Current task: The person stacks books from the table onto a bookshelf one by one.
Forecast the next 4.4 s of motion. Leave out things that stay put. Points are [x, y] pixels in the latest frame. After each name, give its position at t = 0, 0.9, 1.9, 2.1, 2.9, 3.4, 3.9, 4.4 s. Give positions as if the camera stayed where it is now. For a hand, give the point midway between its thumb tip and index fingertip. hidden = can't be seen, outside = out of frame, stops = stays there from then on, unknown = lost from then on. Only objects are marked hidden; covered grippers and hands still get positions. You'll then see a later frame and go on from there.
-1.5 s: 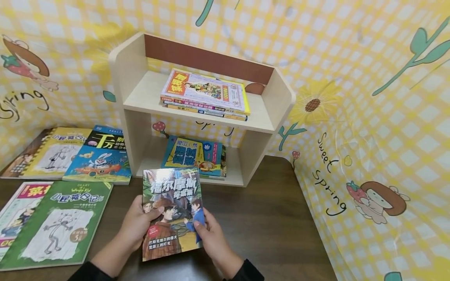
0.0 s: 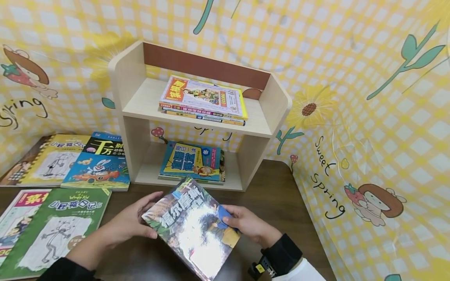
detective book with cartoon characters: [192, 226] [191, 218] [190, 190] [190, 184] [186, 180] stops
left hand: [155, 208] [158, 204] [157, 189] [157, 185] [154, 183] [159, 183] [160, 183] [162, 182]
right hand: [211, 211] [209, 196] [221, 174] [219, 175] [210, 184] [209, 186] stops

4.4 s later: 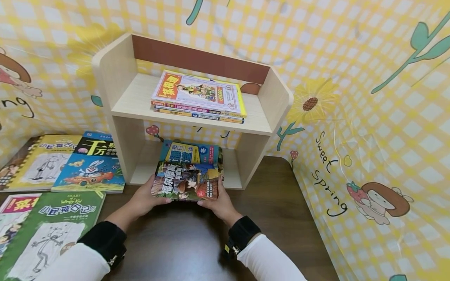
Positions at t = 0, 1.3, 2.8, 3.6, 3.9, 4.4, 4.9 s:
detective book with cartoon characters: [186, 181] [190, 167] [191, 160] stops
left hand: [158, 184] [161, 174] [161, 168] [159, 169] [145, 178] [91, 187] [61, 183]
right hand: [204, 186] [205, 178] [206, 171] [207, 173] [206, 180] [196, 207] [183, 237]

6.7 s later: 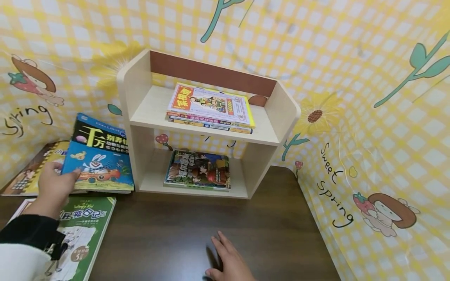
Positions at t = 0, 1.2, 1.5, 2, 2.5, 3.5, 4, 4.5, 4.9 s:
blue book with rabbit cover: [99, 155] [88, 223] [154, 234] [190, 204] [196, 203] [200, 222] [198, 228] stops
left hand: [65, 168] [29, 258] [100, 253] [147, 223] [160, 226] [155, 211] [150, 204] [158, 210] [156, 214]
right hand: [201, 252] [181, 229] [190, 220] [205, 218] [212, 210] [221, 212] [219, 212] [222, 208] [222, 203]

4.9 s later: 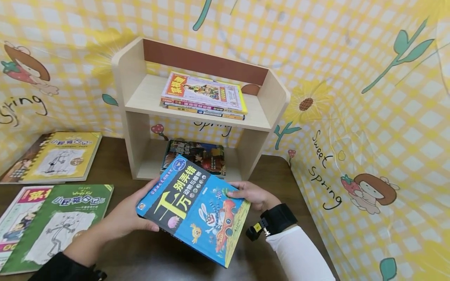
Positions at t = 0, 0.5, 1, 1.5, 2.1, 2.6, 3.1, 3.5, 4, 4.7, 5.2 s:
blue book with rabbit cover: [195, 208] [192, 199] [191, 195] [185, 173] [191, 170] [197, 153] [201, 125] [203, 110] [203, 103] [205, 93] [205, 91]
left hand: [154, 197] [153, 198] [149, 196] [143, 184] [145, 181] [149, 166] [156, 135] [161, 116] [165, 105] [173, 99] [173, 94]
right hand: [216, 188] [224, 176] [224, 176] [221, 182] [230, 186] [237, 172] [238, 144] [235, 127] [236, 118] [236, 110] unknown

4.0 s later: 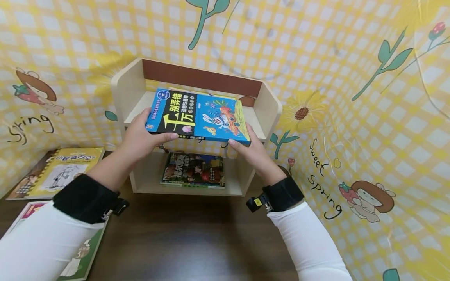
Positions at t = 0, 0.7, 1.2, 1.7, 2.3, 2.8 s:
blue book with rabbit cover: [198, 115] [199, 105] [200, 104] [200, 101] stops
left hand: [161, 118] [169, 112] [170, 108] [170, 104] [168, 102] [165, 103]

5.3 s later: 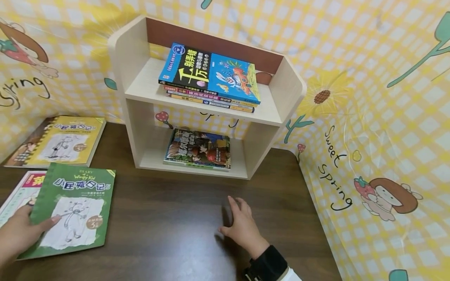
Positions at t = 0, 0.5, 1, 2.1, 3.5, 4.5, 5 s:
green Wimpy Kid book: [71, 210] [102, 208] [155, 199] [189, 186] [200, 219] [197, 198] [194, 183]
left hand: [43, 211] [76, 206] [131, 202] [168, 192] [163, 206] [161, 199] [159, 188]
right hand: [217, 211] [217, 210] [210, 201] [204, 189] [218, 200] [223, 178] [221, 178]

